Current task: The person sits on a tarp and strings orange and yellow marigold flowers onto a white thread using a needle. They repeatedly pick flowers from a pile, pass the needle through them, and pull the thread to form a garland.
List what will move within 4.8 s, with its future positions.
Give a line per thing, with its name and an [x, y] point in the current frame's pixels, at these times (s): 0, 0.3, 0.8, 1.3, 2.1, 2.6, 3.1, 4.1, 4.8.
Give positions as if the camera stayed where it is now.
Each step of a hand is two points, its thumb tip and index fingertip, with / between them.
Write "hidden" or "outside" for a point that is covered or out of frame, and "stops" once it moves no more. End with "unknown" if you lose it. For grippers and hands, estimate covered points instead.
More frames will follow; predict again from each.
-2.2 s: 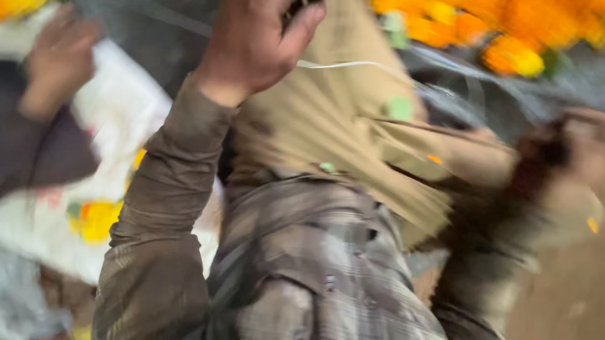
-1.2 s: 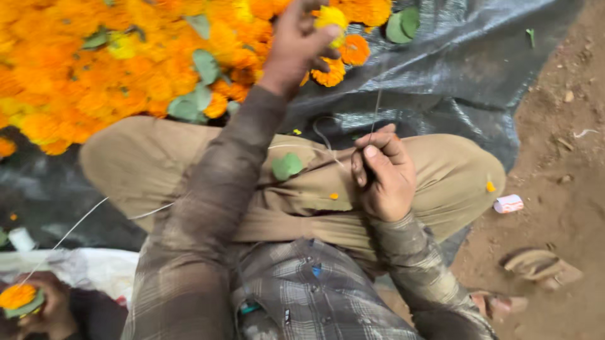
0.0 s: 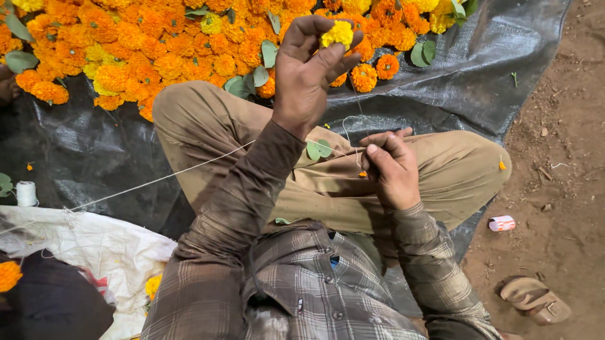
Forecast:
long needle: [359, 102] [350, 109] [403, 64] [354, 73] [352, 104] [394, 69] [396, 66] [355, 87] [373, 66]
white thread: [203, 163] [229, 153] [210, 132] [194, 152] [199, 156] [211, 148] [318, 115] [203, 155] [279, 133]
yellow marigold: [337, 35] [355, 77] [394, 99] [362, 111] [358, 134] [390, 106] [390, 104] [366, 137] [379, 109]
yellow marigold: hidden hidden outside [329, 16] [334, 36] [391, 87] [389, 89] [361, 116] [380, 99]
yellow marigold: hidden hidden hidden hidden hidden hidden hidden [348, 25] [384, 82]
left hand: [339, 47]/[330, 23] [357, 91]/[340, 55] [394, 1]/outside [313, 17]/outside [335, 52]/[323, 9] [366, 45]/[367, 25] outside [341, 26]/[352, 22] [324, 37]/[320, 25]
right hand: [372, 147]/[365, 145] [367, 143]/[358, 142] [389, 118]/[384, 108] [367, 127]/[365, 135] [365, 147]/[365, 157] [384, 123]/[379, 115] [386, 120]/[379, 113] [371, 151]/[371, 159] [378, 125]/[373, 118]

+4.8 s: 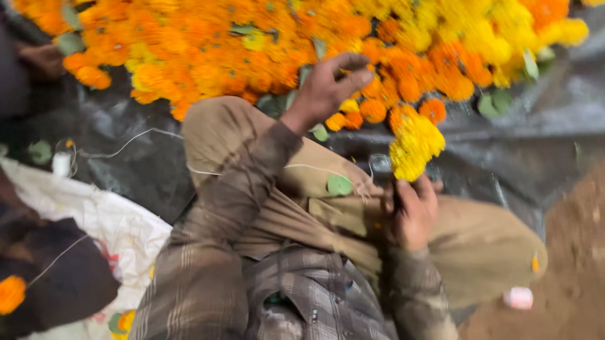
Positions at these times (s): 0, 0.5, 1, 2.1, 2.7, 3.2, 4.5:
long needle: [412, 118] [400, 112] [387, 110] [363, 127] [427, 122] [372, 115] hidden
white thread: [298, 165] [292, 163] [265, 169] [224, 179] [224, 174] [222, 178] [239, 175]
yellow marigold: [407, 168] [398, 160] [384, 165] [372, 176] [405, 171] [375, 169] [367, 153]
yellow marigold: [411, 154] [400, 146] [384, 150] [370, 162] [410, 159] [374, 156] [366, 141]
yellow marigold: [420, 137] [404, 132] [387, 132] [367, 146] [417, 148] [374, 143] [368, 128]
green leaf: hidden hidden [273, 50] [363, 109] [424, 135] [374, 132] hidden
orange marigold: hidden hidden hidden hidden [405, 61] [373, 65] [368, 105]
right hand: [403, 181]/[399, 172] [395, 172]/[389, 165] [385, 177]/[379, 178] [375, 189]/[371, 194] [402, 180]/[398, 175] [377, 181]/[373, 186] [371, 184]/[364, 181]

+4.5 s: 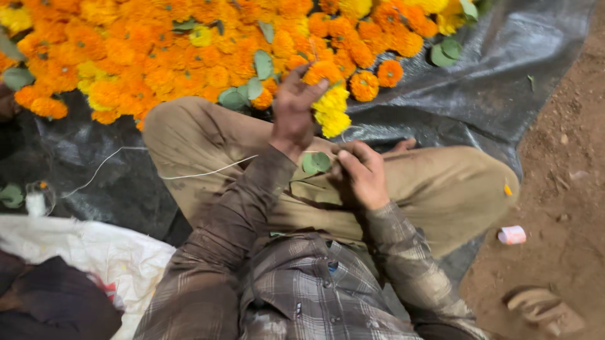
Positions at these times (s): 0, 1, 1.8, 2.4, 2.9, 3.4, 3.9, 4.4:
long needle: hidden [312, 68] [338, 63] [358, 59] [333, 65] [303, 82] [302, 82] [315, 66]
white thread: [213, 171] [259, 153] [195, 172] [190, 162] [273, 151] [177, 173] [181, 173] [208, 169]
yellow marigold: [335, 125] [339, 142] [335, 145] [356, 137] [345, 138] [337, 150] stops
yellow marigold: [331, 112] [334, 131] [331, 135] [355, 126] [343, 127] [330, 139] stops
yellow marigold: [330, 99] [331, 120] [326, 124] [355, 116] [341, 117] [326, 130] [325, 130] [329, 127]
green leaf: hidden [332, 111] [324, 116] [357, 106] [342, 108] [332, 115] [322, 122] hidden
orange marigold: [323, 76] [326, 99] [318, 103] [357, 94] [340, 97] [320, 113] [318, 112] [327, 112]
green leaf: hidden [266, 43] [311, 79] [361, 84] [340, 84] [317, 102] [315, 101] [330, 103]
yellow marigold: hidden hidden hidden hidden [291, 22] [269, 34] [273, 38] [323, 86]
left hand: [323, 86]/[319, 66] [265, 53]/[261, 49] [297, 83]/[298, 79] unknown
right hand: [345, 154]/[338, 152] [344, 152]/[341, 158] [341, 157]/[339, 164] [356, 148]/[350, 148] [349, 150]/[345, 150] [341, 161]/[338, 166] stops

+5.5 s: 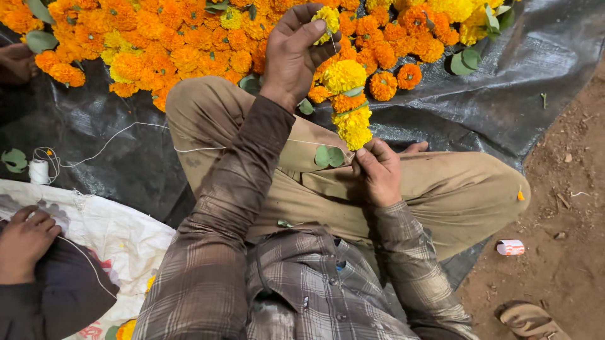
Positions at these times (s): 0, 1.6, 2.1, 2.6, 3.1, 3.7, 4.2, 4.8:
long needle: [336, 55] hidden [360, 32] hidden hidden hidden [440, 148] [415, 149]
white thread: [203, 148] [317, 140] [205, 147] [206, 147] [213, 134] [188, 160] [184, 161] [160, 167]
yellow marigold: [357, 138] [390, 140] [370, 139] [371, 139] [356, 123] [323, 197] [317, 218] [310, 223]
yellow marigold: [354, 127] [389, 136] [368, 130] [368, 128] [355, 110] [334, 181] [333, 202] hidden
yellow marigold: [352, 117] [396, 121] [367, 120] [366, 119] [355, 100] hidden hidden hidden
orange marigold: [349, 101] [401, 107] [369, 102] [367, 101] [360, 86] hidden hidden hidden
green leaf: [354, 92] [417, 105] [377, 94] [374, 92] [364, 77] hidden hidden hidden
yellow marigold: [344, 76] [411, 91] [368, 79] [363, 78] [362, 62] hidden hidden hidden
yellow marigold: [325, 23] [418, 70] [366, 63] [359, 64] [362, 45] hidden hidden hidden
yellow marigold: hidden hidden outside outside [372, 30] [396, 128] [407, 162] [371, 173]
right hand: [361, 150]/[358, 155] [389, 143]/[382, 138] [373, 147]/[365, 146] [373, 148]/[365, 146] [353, 132]/[348, 131] [423, 104]/[414, 95] [486, 117]/[480, 120] [488, 128]/[463, 131]

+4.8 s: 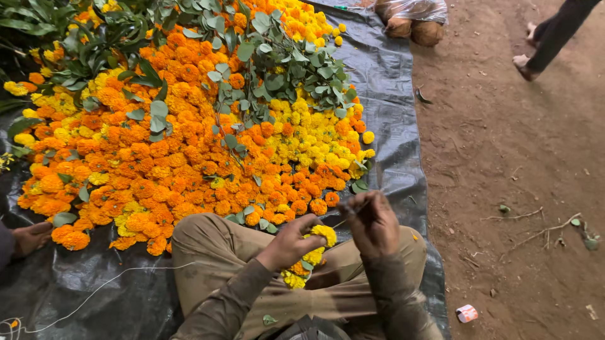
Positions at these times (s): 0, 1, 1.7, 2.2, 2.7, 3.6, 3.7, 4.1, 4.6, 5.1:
long needle: [344, 221] hidden hidden hidden [302, 198] [303, 195] [304, 197] [304, 187] [304, 177] [304, 190]
white thread: [175, 267] [249, 221] [263, 235] [272, 243] [280, 236] [200, 271] [200, 272] [286, 238] [338, 225] [288, 238]
yellow marigold: [293, 280] [150, 300] [119, 307] [119, 307] [119, 307] [119, 307] [119, 307] hidden hidden hidden
orange marigold: hidden [160, 287] [136, 296] [136, 296] [136, 296] [136, 296] [136, 296] hidden hidden hidden
yellow marigold: hidden [180, 265] [153, 290] [153, 290] [153, 290] [153, 290] [153, 290] hidden hidden hidden
yellow marigold: [323, 236] [186, 243] [163, 279] [163, 279] [163, 279] [163, 279] [163, 279] hidden hidden hidden
orange marigold: hidden hidden hidden hidden [274, 168] [282, 169] [280, 169] [347, 167] [414, 165] [356, 168]
left hand: [324, 242]/[322, 234] [195, 244]/[192, 223] [155, 287]/[160, 268] [270, 215]/[269, 204] [268, 168]/[270, 164] [275, 170]/[276, 168] [272, 169]/[273, 169] [311, 137]/[310, 140] [413, 161]/[410, 163] [280, 165]/[283, 163]

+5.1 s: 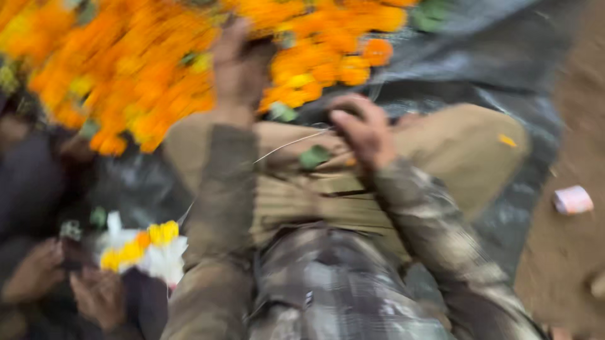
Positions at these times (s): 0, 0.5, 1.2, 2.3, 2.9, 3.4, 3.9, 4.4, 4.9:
long needle: [310, 54] [310, 83] [312, 103] outside [306, 72] [293, 66] [307, 76] [336, 39] [365, 0]
white thread: [288, 144] [188, 206] [208, 193] [202, 175] [274, 148] [277, 147] [282, 143] [300, 133] [317, 124]
orange marigold: outside [264, 34] [268, 41] [378, 51] [329, 100] [330, 100] [333, 100] [374, 74] [367, 60]
yellow marigold: hidden hidden hidden outside [216, 8] [227, 11] [240, 15] [373, 51] [367, 40]
left hand: [251, 25]/[258, 17] [247, 44]/[248, 29] [263, 55]/[243, 37] outside [199, 16]/[218, 2] [215, 22]/[227, 9] [239, 23]/[241, 11] [345, 20]/[359, 13] outside
right hand: [338, 118]/[332, 112] [340, 118]/[334, 115] [335, 121]/[329, 120] [375, 70]/[369, 65] [341, 116]/[344, 124] [343, 114]/[345, 122] [346, 117]/[345, 125] [371, 95]/[367, 94] [370, 81]/[365, 83]

